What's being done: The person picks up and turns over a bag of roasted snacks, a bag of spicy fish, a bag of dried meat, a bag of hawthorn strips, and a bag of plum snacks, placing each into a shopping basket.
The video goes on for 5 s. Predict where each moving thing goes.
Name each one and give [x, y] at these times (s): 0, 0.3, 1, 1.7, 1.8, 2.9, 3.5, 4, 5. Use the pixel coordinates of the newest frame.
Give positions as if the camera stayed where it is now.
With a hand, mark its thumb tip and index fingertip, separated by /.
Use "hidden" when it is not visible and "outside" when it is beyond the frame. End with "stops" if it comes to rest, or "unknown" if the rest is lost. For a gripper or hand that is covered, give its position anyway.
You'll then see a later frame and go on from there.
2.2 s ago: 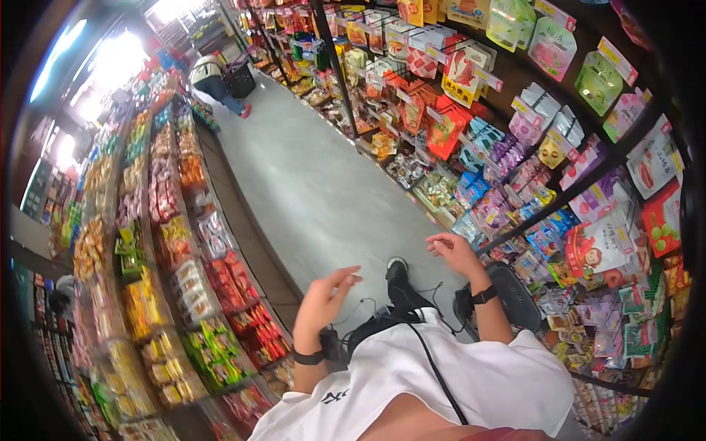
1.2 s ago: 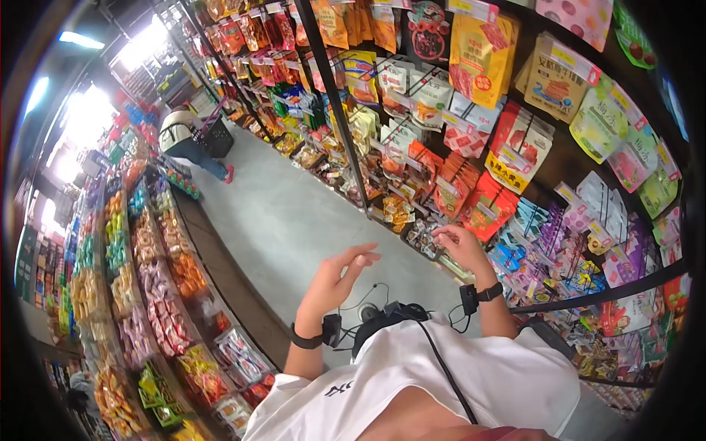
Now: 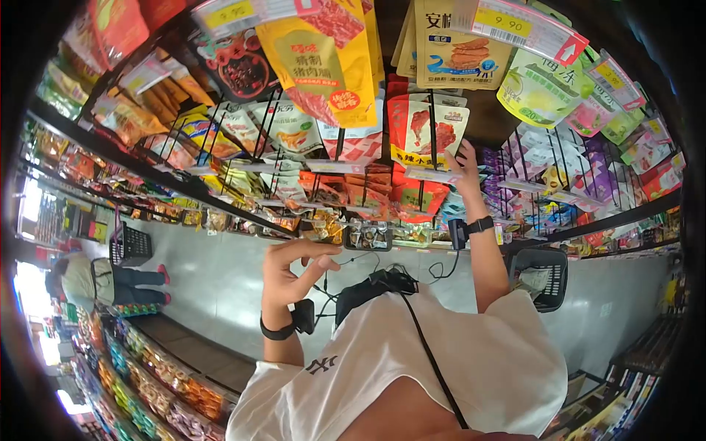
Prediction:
cream, red and yellow spicy fish bag: [430, 133] [432, 141] [419, 217] [479, 371] [487, 390] [594, 375] [607, 400] [612, 403] [652, 342]
left hand: [326, 258]/[334, 251] [317, 234]/[322, 230] [287, 246]/[295, 245] [437, 367]/[447, 313] [461, 396]/[487, 362] [585, 376]/[603, 364] [597, 396]/[603, 386] [606, 400]/[610, 392] [645, 347]/[647, 338]
right hand: [446, 154]/[460, 141] [442, 158]/[440, 154] [449, 226]/[447, 219] [508, 380]/[505, 375] [511, 395]/[508, 390] [575, 386]/[577, 381] [599, 408]/[601, 403] [604, 411]/[605, 407] [644, 355]/[643, 352]

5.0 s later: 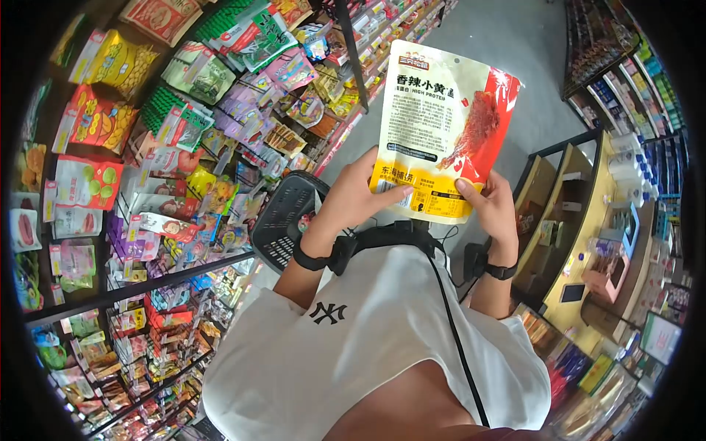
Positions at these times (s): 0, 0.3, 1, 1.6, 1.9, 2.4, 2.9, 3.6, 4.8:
cream, red and yellow spicy fish bag: [443, 132] [480, 80] [334, 16] [271, 17] [269, 24] [241, 103] [249, 263] [228, 266] [179, 227]
left hand: [408, 189]/[400, 159] [443, 157]/[436, 122] [355, 93]/[343, 76] [317, 72]/[299, 70] [320, 71]/[302, 73] [317, 132]/[295, 140] [331, 243]/[311, 252] [274, 256]/[243, 251] [212, 241]/[211, 238]
right hand: [458, 182]/[456, 170] [490, 133]/[485, 125] [387, 54]/[379, 53] [324, 38]/[318, 40] [319, 44]/[314, 47] [297, 100]/[291, 106] [292, 200]/[283, 206] [252, 219]/[239, 232] [194, 193]/[204, 201]

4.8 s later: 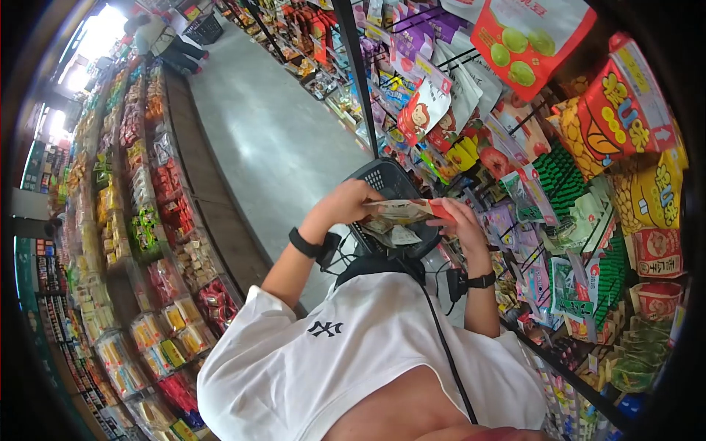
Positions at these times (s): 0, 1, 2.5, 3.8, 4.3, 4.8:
cream, red and yellow spicy fish bag: [404, 211] [392, 237] [392, 225] stops
left hand: [381, 210]/[385, 205] [375, 236]/[378, 237] [303, 224]/[309, 218] [168, 128]/[173, 125] [170, 87]/[173, 83] [175, 47]/[179, 46]
right hand: [448, 200]/[433, 204] [404, 236]/[402, 236] [427, 213]/[424, 210] [254, 76]/[251, 76] [234, 40]/[234, 41] [254, 15]/[260, 11]

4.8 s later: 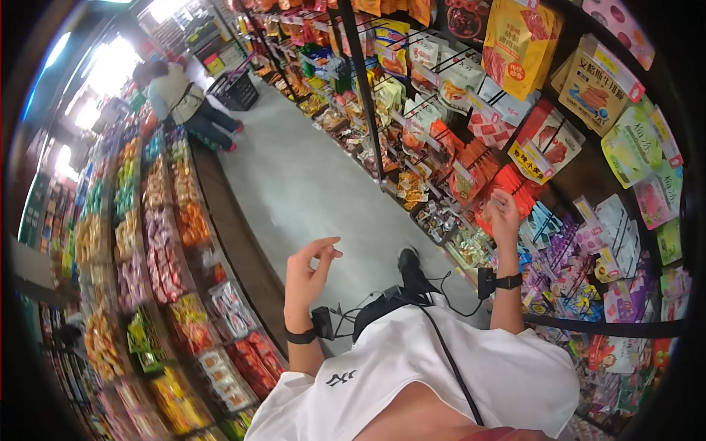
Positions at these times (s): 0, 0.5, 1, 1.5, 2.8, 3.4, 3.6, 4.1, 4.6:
white and pink dried meat bag: [499, 115] [494, 113] [488, 104] [481, 137] [394, 325] [502, 386] [522, 404] outside outside
left hand: [330, 247]/[336, 241] [332, 126]/[336, 123] [348, 85]/[353, 86] [336, 77]/[343, 78] [362, 311]/[391, 300] [472, 371]/[486, 363] [501, 390]/[510, 382] outside outside
right hand: [490, 202]/[494, 191] [486, 118]/[511, 125] [493, 117]/[510, 124] [481, 141]/[493, 145] [381, 336]/[392, 333] [455, 391]/[456, 385] [483, 405]/[481, 402] outside outside

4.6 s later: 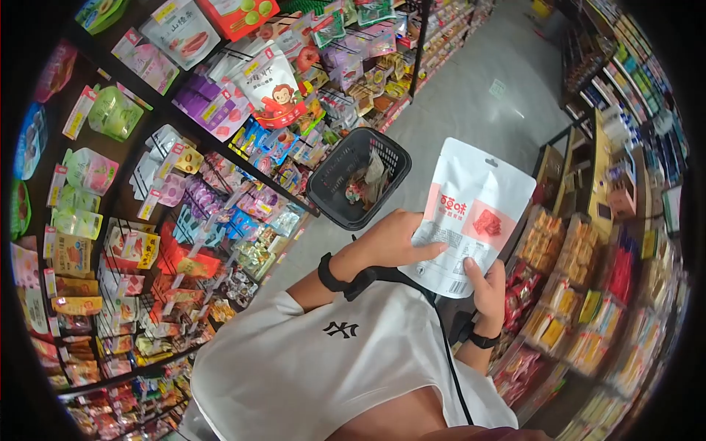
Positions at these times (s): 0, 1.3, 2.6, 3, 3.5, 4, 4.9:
white and pink dried meat bag: [468, 218] [481, 57] [400, 89] [406, 84] [440, 56] [475, 47] [414, 71]
left hand: [440, 250]/[439, 231] [486, 74]/[480, 69] [421, 113]/[402, 102] [420, 104]/[405, 90] [448, 75]/[439, 63] [470, 35]/[466, 36] [413, 64]/[408, 64]
right hand: [468, 259]/[462, 258] [501, 73]/[496, 77] [427, 94]/[420, 99] [431, 93]/[427, 98] [462, 58]/[457, 61] [485, 47]/[480, 47] [413, 51]/[409, 60]

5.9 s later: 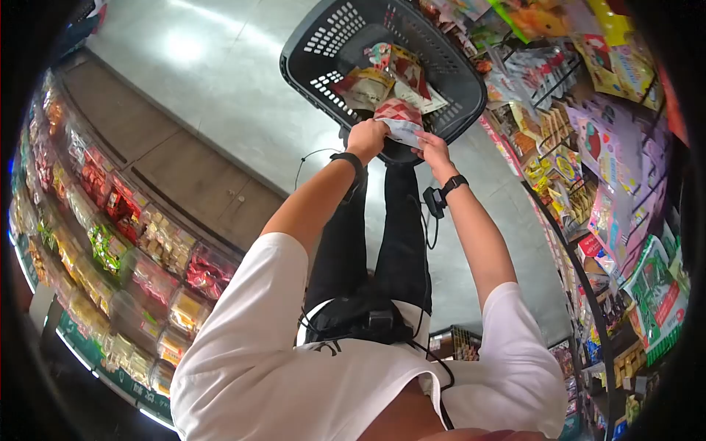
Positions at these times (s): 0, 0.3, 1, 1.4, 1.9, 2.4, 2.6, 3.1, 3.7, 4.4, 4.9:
white and pink dried meat bag: [399, 121] [384, 99] stops
white and red hawthorn bag with cartoon monkey: hidden hidden hidden hidden hidden hidden hidden hidden hidden [194, 434] outside
left hand: [384, 134]/[388, 133] [377, 154]/[380, 150] [146, 252]/[161, 223] [96, 331]/[95, 315] [97, 326]/[95, 315] [40, 263]/[40, 247] unknown
right hand: [417, 138]/[412, 132] [414, 159]/[415, 149] [544, 243]/[543, 210] [319, 301]/[347, 239] unknown

